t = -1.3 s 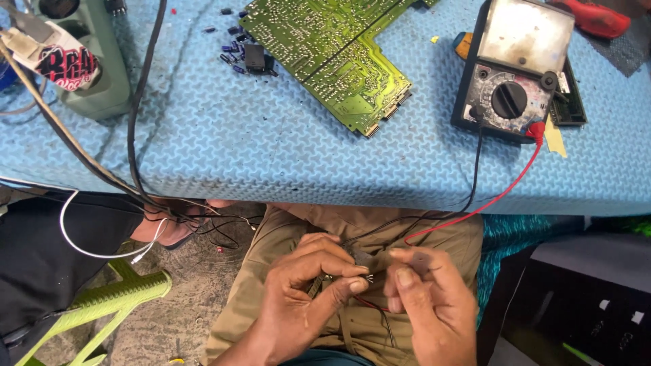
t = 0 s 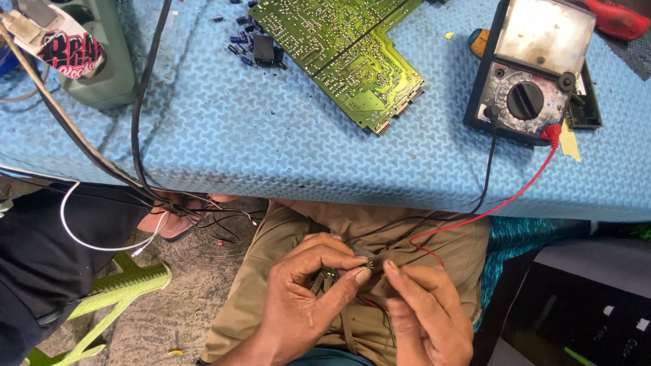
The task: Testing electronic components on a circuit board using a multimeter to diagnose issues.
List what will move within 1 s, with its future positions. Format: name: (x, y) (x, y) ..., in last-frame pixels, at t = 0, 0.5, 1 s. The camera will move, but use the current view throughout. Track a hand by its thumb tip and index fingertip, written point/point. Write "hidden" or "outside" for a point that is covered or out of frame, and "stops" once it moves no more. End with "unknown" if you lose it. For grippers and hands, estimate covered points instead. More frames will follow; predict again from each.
small metal blade: (381, 265) (369, 292) (369, 287)
right hand: (393, 298)/(393, 267) (384, 293)/(380, 295) (378, 290)/(375, 295)

